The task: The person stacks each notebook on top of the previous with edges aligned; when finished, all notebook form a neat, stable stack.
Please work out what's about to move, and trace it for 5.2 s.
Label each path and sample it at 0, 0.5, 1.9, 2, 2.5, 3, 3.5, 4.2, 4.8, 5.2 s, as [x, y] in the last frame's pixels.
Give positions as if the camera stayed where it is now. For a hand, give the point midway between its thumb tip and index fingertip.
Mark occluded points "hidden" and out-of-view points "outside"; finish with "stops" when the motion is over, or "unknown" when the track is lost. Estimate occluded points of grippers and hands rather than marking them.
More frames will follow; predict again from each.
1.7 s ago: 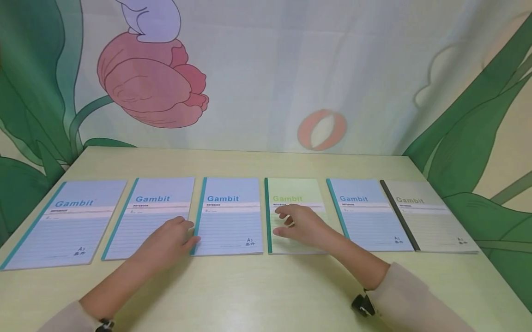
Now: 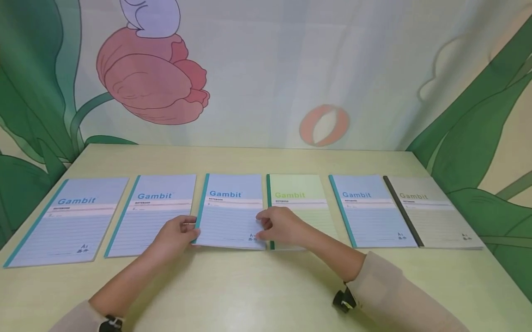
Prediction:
blue Gambit notebook with teal spine: [232, 209] [230, 206] [229, 202] [229, 202] [231, 201] [236, 200] [241, 200] [250, 199] [256, 201] [262, 204]
left hand: [203, 221] [201, 214] [200, 221] [201, 221] [203, 222] [207, 222] [211, 222] [219, 222] [226, 225] [232, 227]
right hand: [258, 223] [260, 217] [261, 216] [262, 216] [264, 214] [269, 214] [274, 213] [283, 212] [290, 213] [294, 215]

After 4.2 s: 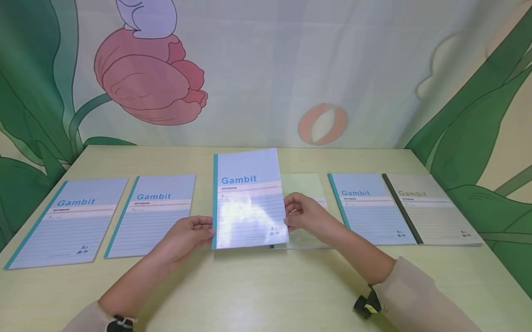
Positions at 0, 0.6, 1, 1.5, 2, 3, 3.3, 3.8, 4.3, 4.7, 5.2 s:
blue Gambit notebook with teal spine: [249, 198] [255, 200] [261, 203] [268, 205] [278, 204] [297, 202] [300, 203] [301, 205] stops
left hand: [218, 222] [225, 224] [231, 226] [239, 228] [248, 227] [266, 220] [269, 220] stops
right hand: [282, 211] [289, 212] [293, 214] [301, 215] [309, 216] [324, 213] stops

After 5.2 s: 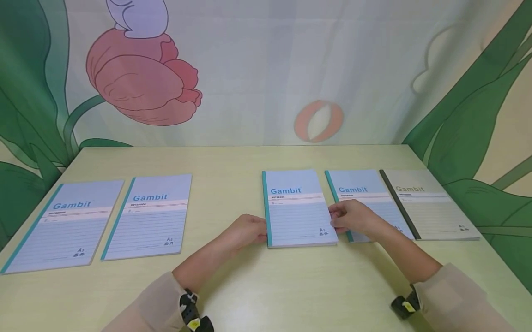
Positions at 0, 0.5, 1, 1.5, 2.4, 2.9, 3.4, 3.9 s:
left hand: [268, 222] [268, 219] [278, 202] [306, 193] [348, 219] [348, 223] stops
right hand: [324, 213] [326, 212] [345, 204] [366, 205] [386, 213] stops

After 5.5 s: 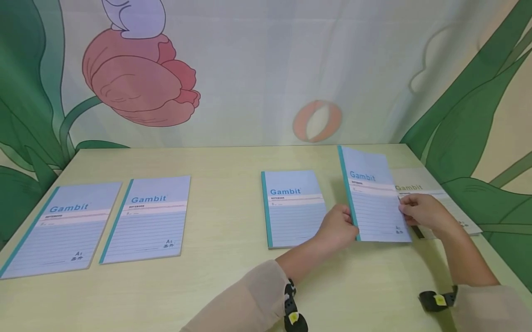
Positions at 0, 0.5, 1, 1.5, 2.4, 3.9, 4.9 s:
blue Gambit notebook with teal spine: [374, 196] [364, 195] [355, 197] [346, 195] [329, 194] [309, 194] [303, 198]
left hand: [349, 220] [337, 218] [326, 216] [316, 215] [300, 215] [281, 217] [277, 218]
right hand: [388, 204] [381, 202] [373, 205] [365, 202] [351, 200] [335, 198] [329, 201]

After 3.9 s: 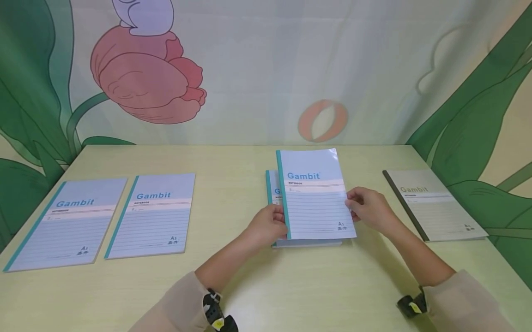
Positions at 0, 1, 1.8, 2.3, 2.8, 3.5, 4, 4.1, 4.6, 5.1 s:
blue Gambit notebook with teal spine: [313, 194] [307, 198] [308, 201] [304, 203] [303, 205] stops
left hand: [285, 216] [281, 217] [281, 219] [277, 221] [273, 224] [270, 222] [270, 223] [270, 224] [269, 221] [256, 217]
right hand: [340, 199] [333, 202] [332, 203] [329, 205] [328, 209] [326, 210] [326, 211] [326, 211] [322, 201] [306, 200]

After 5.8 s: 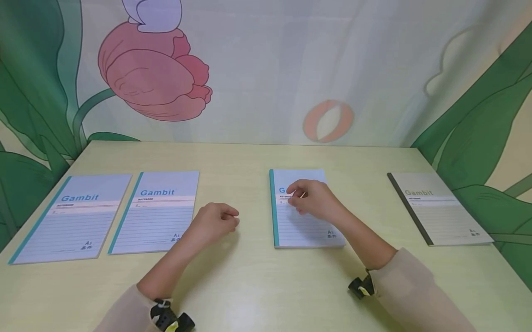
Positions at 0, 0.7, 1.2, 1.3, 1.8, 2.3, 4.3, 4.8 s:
left hand: [240, 214] [213, 213] [198, 212] [194, 212] [178, 215] [161, 219] unknown
right hand: [286, 196] [270, 187] [251, 181] [247, 181] [227, 184] [203, 192] [181, 224] [189, 219]

